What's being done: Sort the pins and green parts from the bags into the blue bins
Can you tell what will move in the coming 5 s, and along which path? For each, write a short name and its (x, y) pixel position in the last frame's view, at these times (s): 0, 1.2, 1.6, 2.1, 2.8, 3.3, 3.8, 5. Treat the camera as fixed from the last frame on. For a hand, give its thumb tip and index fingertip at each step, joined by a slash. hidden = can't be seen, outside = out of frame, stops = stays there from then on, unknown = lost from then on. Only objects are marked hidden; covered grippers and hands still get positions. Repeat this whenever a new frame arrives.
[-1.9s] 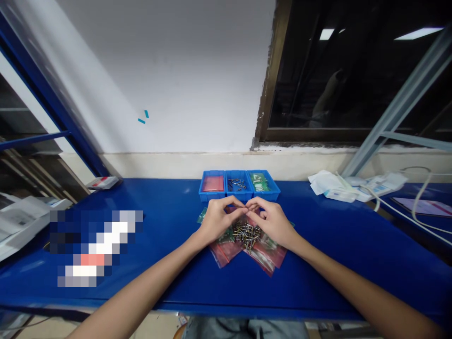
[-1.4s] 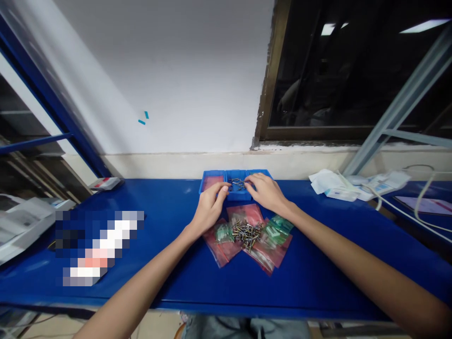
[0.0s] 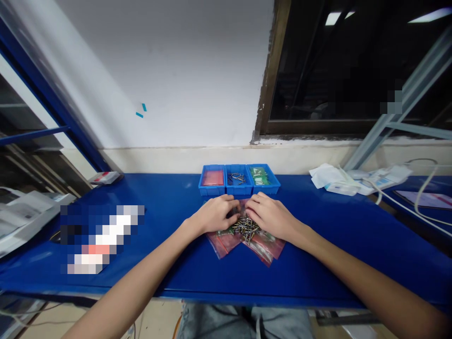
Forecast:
left hand: (237, 214)/(237, 212) (238, 197)/(241, 191) (240, 204)/(243, 203) (239, 202)/(241, 201) (239, 202)/(245, 196) (238, 201)/(241, 198) (240, 202)/(248, 197) (243, 203)/(241, 202)
right hand: (248, 209)/(249, 213) (246, 204)/(246, 209) (245, 206)/(245, 212) (246, 202)/(242, 201) (247, 198)/(245, 203) (245, 202)/(245, 209) (245, 201)/(246, 208) (248, 200)/(244, 203)

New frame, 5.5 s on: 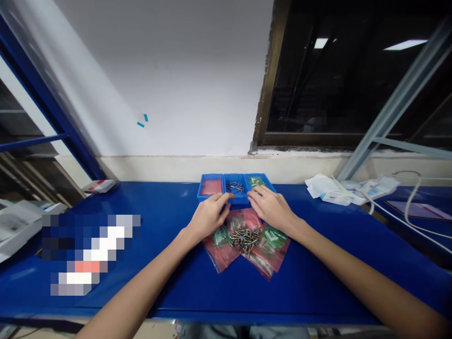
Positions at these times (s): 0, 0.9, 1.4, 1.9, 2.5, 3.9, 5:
pink translucent zip bag: (242, 218) (242, 219) (244, 216) (245, 204) (248, 200) (242, 205) (242, 203)
left hand: (229, 205)/(235, 199) (232, 213)/(230, 214) (230, 208)/(232, 209) (230, 198)/(229, 197) (239, 210)/(242, 203) (234, 203)/(237, 193) (235, 203)/(235, 200)
right hand: (251, 198)/(246, 199) (253, 214)/(254, 215) (254, 208)/(254, 205) (248, 210)/(250, 212) (250, 203)/(247, 198) (251, 209)/(246, 199) (248, 207)/(252, 211)

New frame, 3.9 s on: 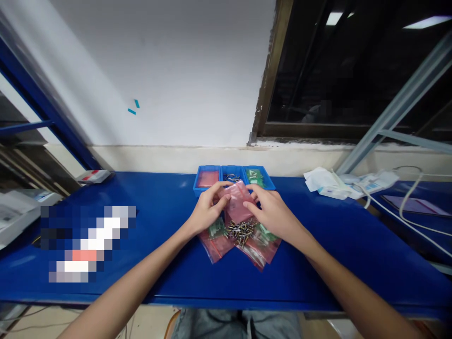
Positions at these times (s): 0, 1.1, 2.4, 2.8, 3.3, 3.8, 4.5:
pink translucent zip bag: (237, 201) (238, 198) (209, 168) (205, 179) (209, 180) stops
left hand: (230, 197)/(233, 186) (231, 197)/(231, 194) (204, 171)/(200, 162) (203, 183)/(202, 176) (213, 191)/(216, 179) (220, 190)/(224, 189) (222, 192)/(227, 193)
right hand: (247, 203)/(242, 193) (244, 202)/(248, 205) (217, 162)/(215, 156) (238, 180)/(237, 181) (249, 191)/(239, 183) (247, 189)/(239, 189) (249, 192)/(240, 190)

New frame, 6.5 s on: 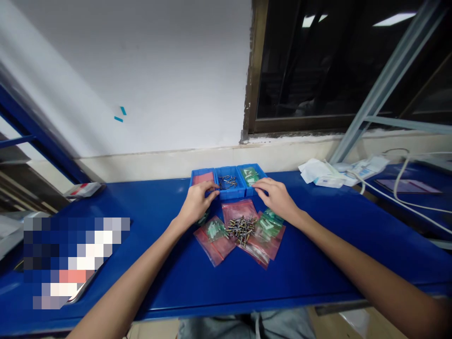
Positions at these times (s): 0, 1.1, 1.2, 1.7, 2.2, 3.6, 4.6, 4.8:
left hand: (218, 191)/(220, 189) (232, 212)/(236, 213) (233, 216)/(236, 218) (233, 217)/(236, 220) (234, 208)/(238, 205) (236, 201)/(242, 197) (237, 207)/(238, 208) (235, 203)/(234, 197)
right hand: (258, 189)/(250, 188) (244, 215)/(242, 216) (245, 215)/(242, 217) (244, 214)/(241, 220) (246, 205)/(246, 211) (236, 207)/(232, 209) (241, 205)/(239, 208) (244, 201)/(240, 205)

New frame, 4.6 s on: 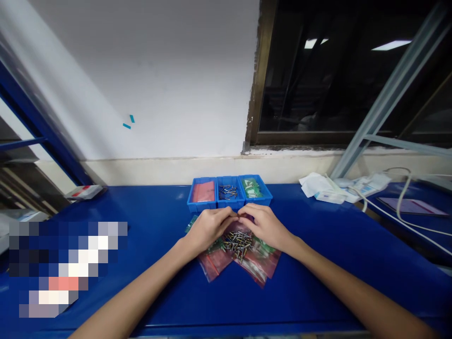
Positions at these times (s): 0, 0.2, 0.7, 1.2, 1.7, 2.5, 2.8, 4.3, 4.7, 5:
left hand: (235, 219)/(236, 219) (233, 214)/(233, 208) (224, 210)/(227, 209) (232, 226)/(231, 222) (234, 234)/(233, 232) (230, 231)/(229, 229) (231, 231)/(228, 229) (234, 219)/(239, 216) (236, 217)/(238, 219) (235, 216)/(237, 213)
right hand: (240, 217)/(237, 220) (242, 213)/(239, 217) (249, 203)/(241, 203) (242, 224)/(240, 229) (240, 226)/(241, 230) (240, 226)/(239, 230) (238, 227)/(236, 232) (238, 216)/(240, 225) (236, 219)/(246, 231) (237, 217)/(245, 229)

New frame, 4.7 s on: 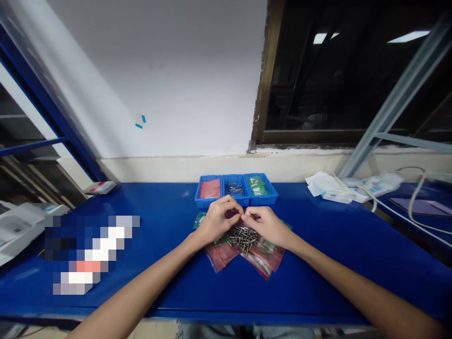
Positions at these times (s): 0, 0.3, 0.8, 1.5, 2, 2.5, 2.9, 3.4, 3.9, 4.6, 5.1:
small metal pin: (242, 214) (241, 211) (243, 210) (239, 208) (240, 210) (242, 208) (243, 208) (246, 201) hidden hidden hidden
left hand: (242, 213)/(244, 215) (241, 212)/(243, 209) (244, 209)/(241, 210) (241, 212)/(243, 206) (240, 207)/(238, 207) (241, 209)/(243, 210) (245, 211)/(242, 210) (240, 204)/(244, 199) (228, 202)/(234, 200) (234, 219)/(240, 217) (237, 221)/(241, 222)
right hand: (242, 215)/(251, 226) (243, 213)/(251, 224) (244, 214)/(243, 217) (246, 210)/(246, 214) (244, 213)/(241, 216) (245, 211)/(245, 213) (245, 211)/(243, 213) (252, 204)/(247, 205) (253, 186)/(249, 186) (255, 215)/(252, 218) (254, 222)/(253, 229)

